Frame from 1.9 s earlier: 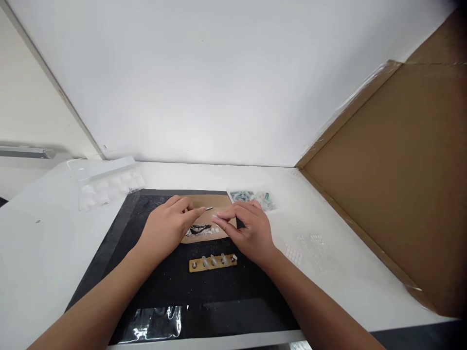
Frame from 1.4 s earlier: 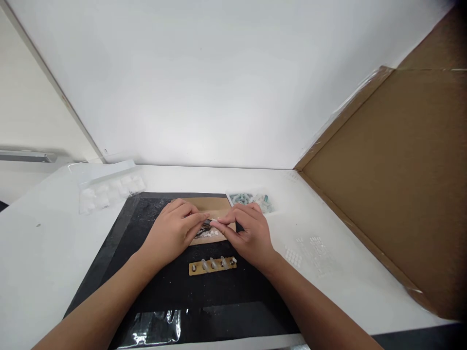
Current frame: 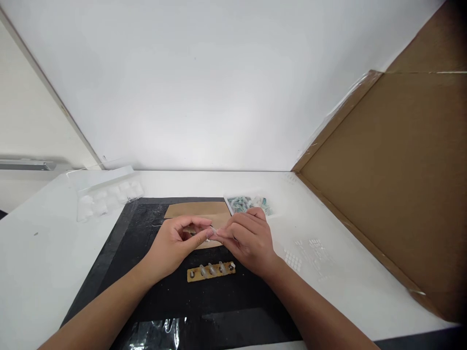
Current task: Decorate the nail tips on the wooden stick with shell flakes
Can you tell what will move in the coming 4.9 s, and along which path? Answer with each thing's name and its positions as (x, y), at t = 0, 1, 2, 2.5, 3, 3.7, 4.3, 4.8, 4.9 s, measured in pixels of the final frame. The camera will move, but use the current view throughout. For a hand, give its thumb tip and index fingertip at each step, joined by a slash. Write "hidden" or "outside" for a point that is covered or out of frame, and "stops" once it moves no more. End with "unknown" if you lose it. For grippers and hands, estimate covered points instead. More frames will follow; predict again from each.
clear nail tip: (214, 230) (214, 238) hidden hidden hidden hidden hidden (226, 235) (244, 236)
left hand: (213, 231)/(212, 225) (215, 240)/(203, 225) (168, 208)/(181, 218) (168, 210)/(175, 210) (173, 211)/(176, 209) (169, 211)/(174, 209) (171, 212)/(175, 209) (183, 213)/(185, 219) (188, 214)/(191, 215)
right hand: (214, 230)/(225, 238) (205, 248)/(213, 233) (183, 299)/(191, 269) (183, 289)/(190, 268) (184, 295)/(191, 268) (187, 301)/(190, 267) (189, 283)/(189, 278) (229, 239)/(228, 239) (249, 236)/(245, 235)

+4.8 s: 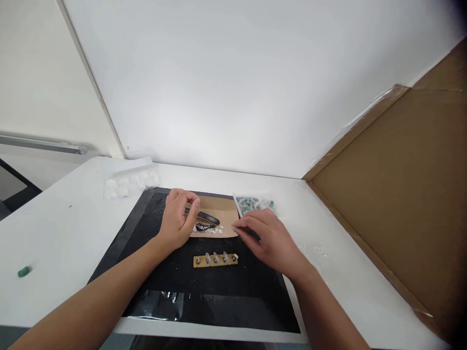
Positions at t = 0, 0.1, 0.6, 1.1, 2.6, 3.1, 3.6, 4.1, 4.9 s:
clear nail tip: (233, 227) (251, 231) (260, 246) (260, 246) hidden hidden hidden hidden hidden
small metal nail tip stand: (198, 261) (198, 261) (198, 261) (198, 261) (199, 262) (228, 227) (227, 217) (227, 223) (225, 232)
left hand: (198, 202)/(199, 208) (202, 204)/(204, 206) (196, 217)/(200, 188) (196, 268)/(198, 250) (197, 268)/(196, 264) (226, 228)/(221, 215) (221, 216)/(226, 214) (225, 224)/(229, 224) (219, 228)/(221, 233)
right hand: (237, 230)/(235, 231) (255, 231)/(252, 230) (268, 234)/(265, 236) (283, 237)/(269, 234) (235, 265)/(237, 241) (228, 241)/(229, 219) (227, 216)/(223, 208) (231, 218)/(223, 218) (228, 227)/(228, 228)

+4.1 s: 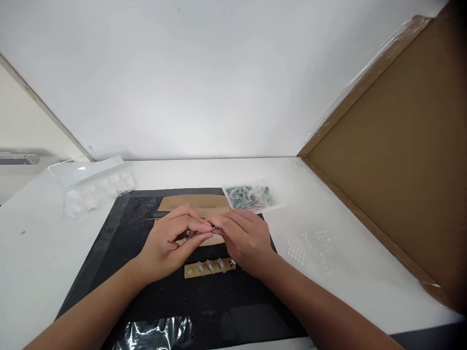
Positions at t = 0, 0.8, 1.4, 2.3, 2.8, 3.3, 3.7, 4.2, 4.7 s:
small metal nail tip stand: (212, 228) (210, 242) (212, 250) (212, 236) (216, 231) (220, 226) (232, 211) (234, 210) (230, 216)
left hand: (209, 232)/(214, 232) (201, 241)/(204, 246) (206, 243)/(205, 250) (204, 232)/(204, 240) (204, 230)/(203, 237) (205, 230)/(203, 237) (203, 229)/(200, 237) (196, 222)/(197, 238) (202, 230)/(194, 250)
right hand: (216, 222)/(208, 223) (214, 234)/(214, 236) (218, 249)/(215, 244) (220, 239)/(213, 234) (223, 232)/(212, 230) (224, 224)/(217, 223) (238, 211)/(229, 210) (241, 211)/(229, 212) (236, 218)/(224, 218)

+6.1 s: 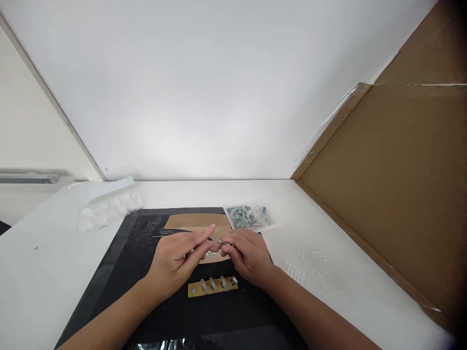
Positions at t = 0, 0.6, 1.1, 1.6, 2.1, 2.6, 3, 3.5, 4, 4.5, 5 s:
small metal nail tip stand: (221, 242) (218, 245) (218, 245) (215, 246) (225, 230) (220, 235) (219, 236) (218, 235) (210, 243) (202, 262) (201, 262)
left hand: (206, 245)/(219, 227) (210, 249)/(221, 239) (209, 247)/(211, 247) (209, 249)/(211, 256) (202, 239)/(203, 242) (197, 228)/(195, 227) (198, 231)/(192, 236) (198, 233)/(200, 231) (199, 233)/(194, 236) (196, 229)/(198, 228) (176, 228)/(189, 219)
right hand: (223, 246)/(220, 247) (219, 252)/(217, 246) (215, 249)/(217, 245) (216, 249)/(219, 248) (229, 232)/(223, 233) (225, 237)/(216, 235) (224, 238)/(217, 237) (222, 238)/(217, 239) (216, 247)/(209, 247) (208, 263)/(199, 262) (207, 264)/(194, 251)

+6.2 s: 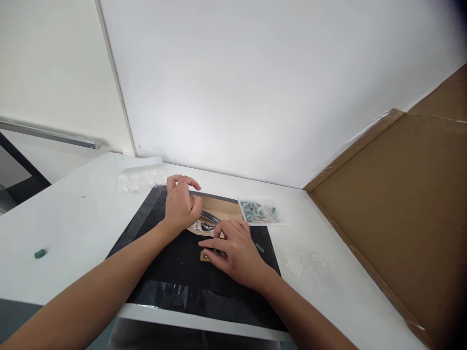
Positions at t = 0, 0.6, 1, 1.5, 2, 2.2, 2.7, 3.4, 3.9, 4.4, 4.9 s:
clear sheet of white adhesive dots: (294, 265) (294, 265) (294, 265) (294, 265) (294, 265) (294, 265) (294, 265) (294, 265) (294, 265) (294, 265) (293, 289)
left hand: (192, 198)/(198, 190) (193, 198)/(199, 190) (194, 199)/(200, 191) (194, 199)/(201, 192) (196, 198)/(202, 192) (206, 197)/(204, 198) (203, 196)/(216, 184) (208, 204)/(216, 186) (212, 200)/(218, 202) (211, 203)/(210, 174) (210, 206)/(210, 178)
right hand: (206, 248)/(202, 243) (204, 251)/(200, 246) (205, 251)/(201, 246) (208, 251)/(202, 247) (209, 254)/(202, 243) (226, 226)/(220, 223) (282, 218)/(273, 196) (270, 213)/(265, 207) (304, 203)/(295, 209) (303, 288)/(304, 264) (307, 343)/(301, 312)

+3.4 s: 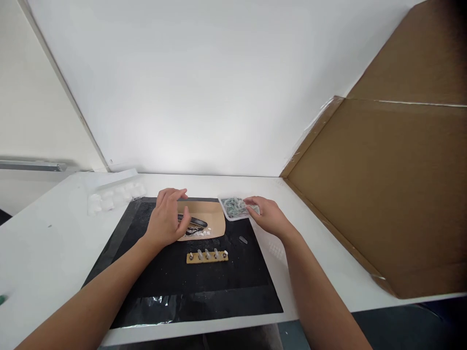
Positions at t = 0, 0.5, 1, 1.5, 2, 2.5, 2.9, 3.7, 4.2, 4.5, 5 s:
clear sheet of white adhesive dots: (276, 252) (276, 252) (276, 252) (278, 275) (262, 280) (216, 226) (221, 226) (221, 228) (220, 231) stops
left hand: (185, 209)/(189, 191) (187, 205)/(194, 206) (187, 208)/(179, 181) (186, 211)/(178, 184) (191, 218)/(197, 208) (205, 219)/(211, 213) (212, 232)/(218, 220) (211, 229)/(217, 226) (213, 233)/(215, 229) stops
right hand: (249, 207)/(244, 202) (273, 192)/(267, 198) (285, 271)/(283, 249) (293, 322)/(285, 294) (288, 290)/(283, 292) (231, 224)/(222, 226) (231, 225)/(226, 225) (230, 227)/(226, 226) stops

